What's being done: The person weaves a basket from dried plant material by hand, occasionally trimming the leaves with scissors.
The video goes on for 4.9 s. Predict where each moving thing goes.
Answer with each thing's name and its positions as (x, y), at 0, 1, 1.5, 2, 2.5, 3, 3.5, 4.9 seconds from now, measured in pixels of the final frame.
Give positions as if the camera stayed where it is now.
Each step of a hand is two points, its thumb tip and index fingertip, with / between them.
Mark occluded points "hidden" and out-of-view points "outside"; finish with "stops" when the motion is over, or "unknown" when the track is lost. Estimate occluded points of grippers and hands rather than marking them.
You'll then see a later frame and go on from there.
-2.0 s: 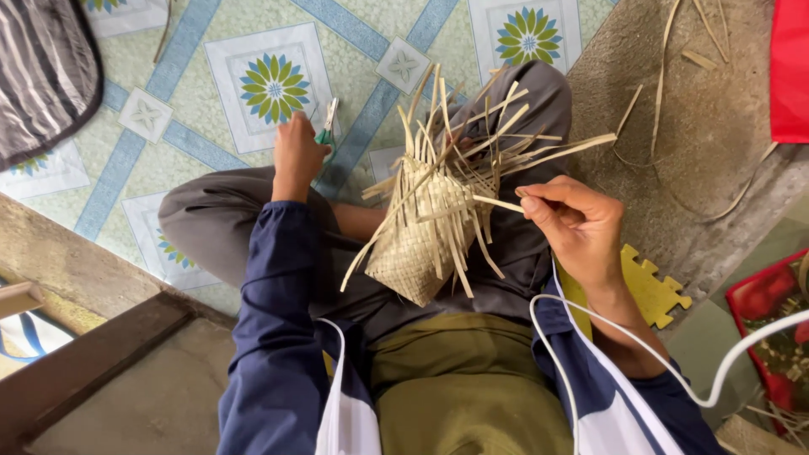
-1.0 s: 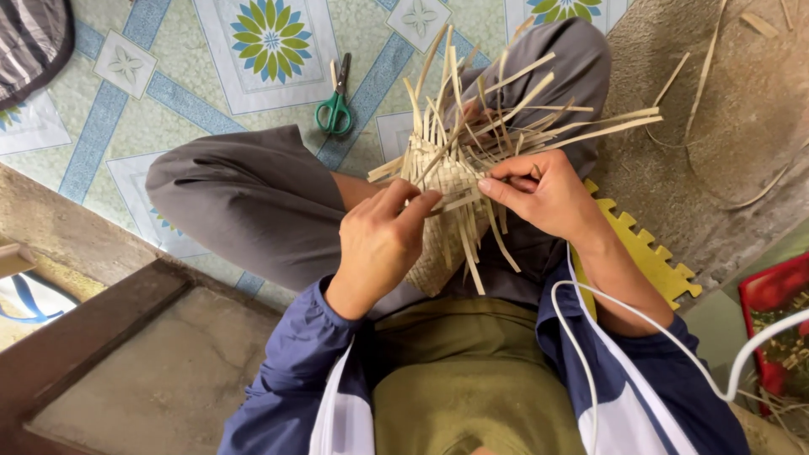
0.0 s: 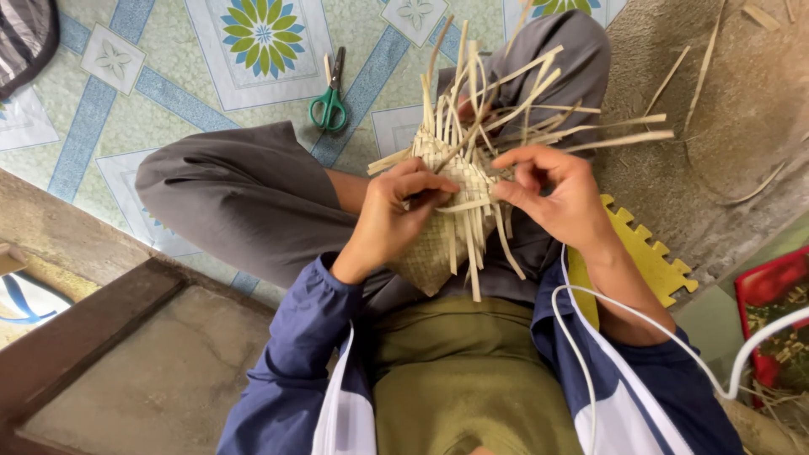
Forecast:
woven straw basket: (449, 209) (475, 188) (479, 188) (477, 186) (467, 209) (452, 210) (466, 204) (469, 224)
pink-handled metal weaving tool: (376, 241) (423, 205) (423, 209) (420, 202) (458, 176) (519, 148) (468, 174) (474, 186)
left hand: (448, 195)/(454, 188) (504, 199)/(508, 191) (502, 199)/(513, 192) (502, 196)/(515, 191) (482, 146)/(484, 163) (512, 186)/(497, 173) (484, 183)/(463, 186) (469, 204)/(472, 207)
right hand: (491, 187)/(497, 166) (571, 206)/(568, 209) (569, 199)/(569, 197) (558, 197)/(559, 195) (542, 188)/(541, 186) (510, 177)/(513, 176) (479, 197)/(494, 180) (526, 188)/(516, 177)

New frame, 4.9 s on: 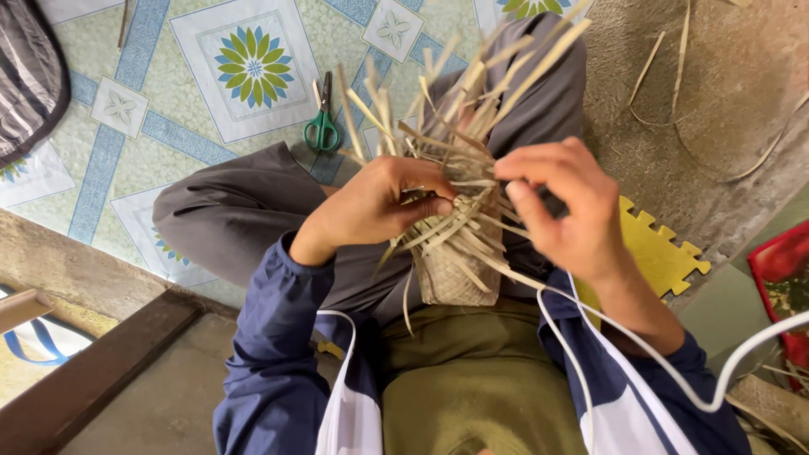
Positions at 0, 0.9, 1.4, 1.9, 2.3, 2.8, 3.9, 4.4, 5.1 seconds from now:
woven straw basket: (458, 221) (478, 205) (475, 213) (479, 218) (477, 221) (468, 209) (463, 215) (471, 215) (492, 211)
pink-handled metal weaving tool: (458, 185) (433, 224) (473, 199) (379, 253) (377, 262) (378, 269) hidden hidden hidden
left hand: (455, 202)/(459, 205) (483, 207)/(471, 199) (496, 203)/(494, 200) (461, 216)/(474, 206) (451, 220)/(470, 210) (453, 214)/(464, 206) (469, 196)/(473, 194) (482, 192)/(488, 184) (497, 189)/(501, 186)
right hand: (508, 181)/(497, 172) (524, 177)/(521, 161) (497, 194)/(500, 180) (514, 196)/(521, 187) (513, 193)/(517, 179) (496, 196)/(495, 168) (509, 176)/(513, 164) (546, 208)/(512, 169) (548, 184)/(555, 193)

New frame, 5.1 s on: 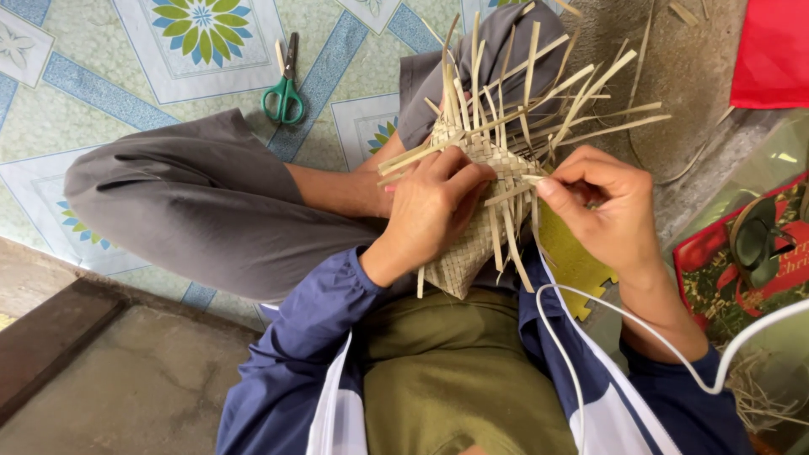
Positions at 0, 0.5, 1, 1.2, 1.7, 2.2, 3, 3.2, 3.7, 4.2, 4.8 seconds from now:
woven straw basket: (478, 202) (479, 208) (480, 207) (483, 207) (475, 214) (463, 216) (443, 215) (439, 214) (432, 208) stops
pink-handled metal weaving tool: hidden hidden hidden hidden hidden (377, 181) (330, 192) (334, 215) (428, 135) (436, 141) (435, 148)
left hand: (484, 180)/(488, 177) (501, 190)/(499, 177) (501, 200)/(504, 191) (494, 205)/(500, 197) (472, 186)/(483, 181) (460, 187)/(482, 184) (418, 175)/(430, 179) (411, 186)/(428, 175) (443, 149)/(437, 153) (447, 165)/(439, 174) (450, 174)/(447, 166)
right hand: (538, 178)/(543, 188) (529, 185)/(541, 191) (506, 191)/(523, 151) (536, 164)/(554, 137) (526, 179)/(546, 157) (508, 181)/(523, 166) (457, 169)/(467, 159) (453, 164)/(459, 153) (454, 161)/(457, 149) (450, 176)/(453, 163) (451, 182)/(461, 174)

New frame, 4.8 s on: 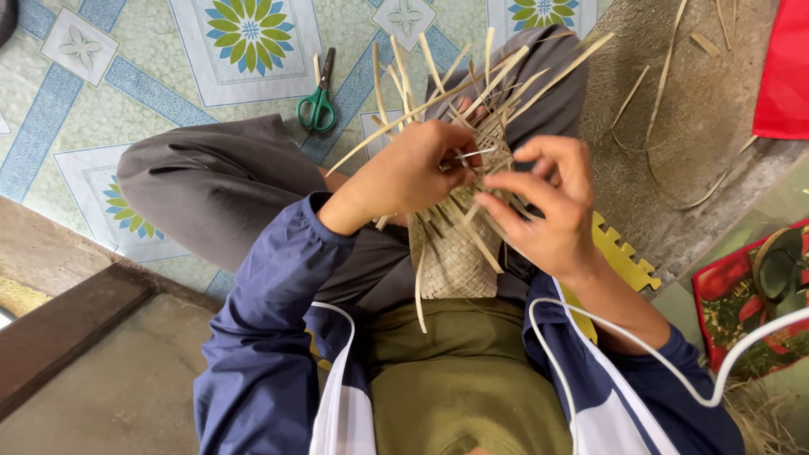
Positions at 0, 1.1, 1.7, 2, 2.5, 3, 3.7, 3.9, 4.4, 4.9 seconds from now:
woven straw basket: (458, 217) (468, 211) (491, 207) (476, 216) (512, 165) (558, 81) (521, 196) (510, 201) (513, 183) (507, 186)
pink-handled metal weaving tool: (465, 155) (491, 160) (494, 157) (491, 181) (521, 198) (375, 172) hidden hidden hidden hidden
left hand: (478, 181)/(475, 174) (476, 169)/(499, 126) (480, 178)/(504, 150) (473, 191)/(488, 174) (502, 208)/(514, 209) (489, 201)/(488, 190) (503, 189)/(501, 182) (504, 174)/(496, 142) (505, 159)/(496, 108) (504, 156)/(504, 125)
right hand: (479, 187)/(490, 180) (471, 215)/(477, 220) (542, 197)/(539, 197) (512, 188)/(516, 178) (513, 211)/(533, 189) (705, 184)/(587, 132) (550, 197)/(578, 178) (550, 184)/(578, 134) (549, 160)/(551, 150) (555, 151)/(539, 141)

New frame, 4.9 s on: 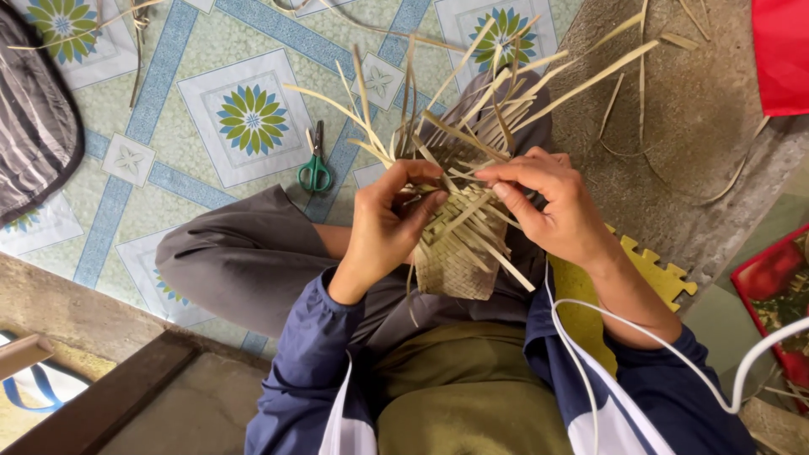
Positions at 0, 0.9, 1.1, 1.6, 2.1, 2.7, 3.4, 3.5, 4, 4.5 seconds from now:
woven straw basket: (458, 221) (455, 245) (450, 249) (449, 250) (450, 250) (451, 253) (442, 243) (440, 244) (435, 250) (428, 230)
green-handled scissors: (316, 162) (316, 162) (316, 162) (316, 162) (324, 155) (344, 217) (438, 240) (436, 241) (435, 243) (331, 161)
pink-handled metal weaving tool: hidden (436, 236) (435, 241) (350, 246) (293, 208) (334, 226) (429, 267) (428, 269) (429, 274) (294, 161)
left hand: (448, 196)/(441, 170) (443, 218)/(440, 185) (427, 214)/(435, 212) (443, 247)/(440, 254) (309, 166)/(312, 169) (366, 217)/(350, 202) (432, 263)/(424, 223) (434, 264)/(427, 225) (424, 263)/(424, 229) (349, 186)/(335, 172)
right hand: (496, 183)/(478, 177) (463, 225)/(469, 223) (464, 223)/(467, 221) (459, 227)/(466, 228) (477, 212)/(479, 209) (466, 228)/(463, 224) (470, 209)/(470, 202) (468, 212)/(468, 206) (456, 222)/(456, 220) (461, 187)/(457, 179)

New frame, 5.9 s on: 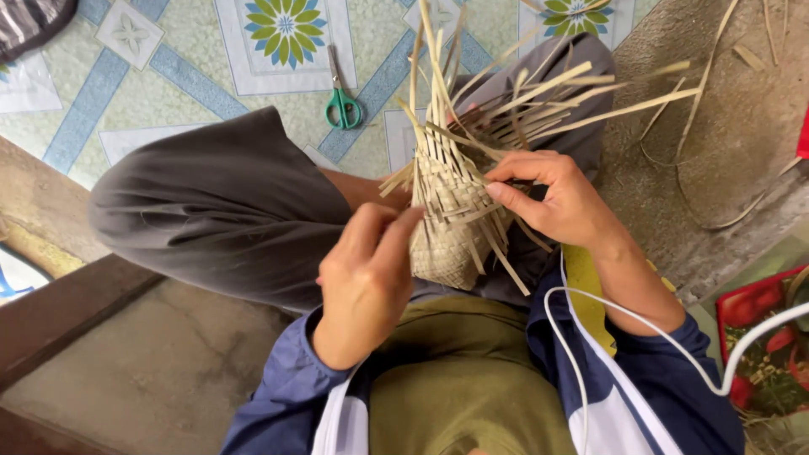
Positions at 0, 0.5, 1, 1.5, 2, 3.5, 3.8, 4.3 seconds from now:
woven straw basket: (450, 209) (460, 203) (463, 200) (465, 189) (486, 203) (473, 213) (466, 214) (476, 199)
pink-handled metal weaving tool: (320, 281) (405, 236) (484, 195) (498, 182) (513, 168) (494, 181) (480, 181) hidden
left hand: (402, 224)/(420, 212) (447, 217)/(466, 200) (482, 194)/(491, 182) (492, 160)/(490, 152) (517, 169)/(523, 160) (496, 185)/(510, 183) (492, 188)/(507, 184) (475, 167)/(478, 159)
right hand: (488, 185)/(483, 187) (489, 189)/(496, 204) (501, 181)/(503, 171) (517, 158)/(493, 154) (534, 173)/(533, 168) (526, 186)/(523, 178) (510, 189)/(509, 182) (553, 242)/(550, 225)

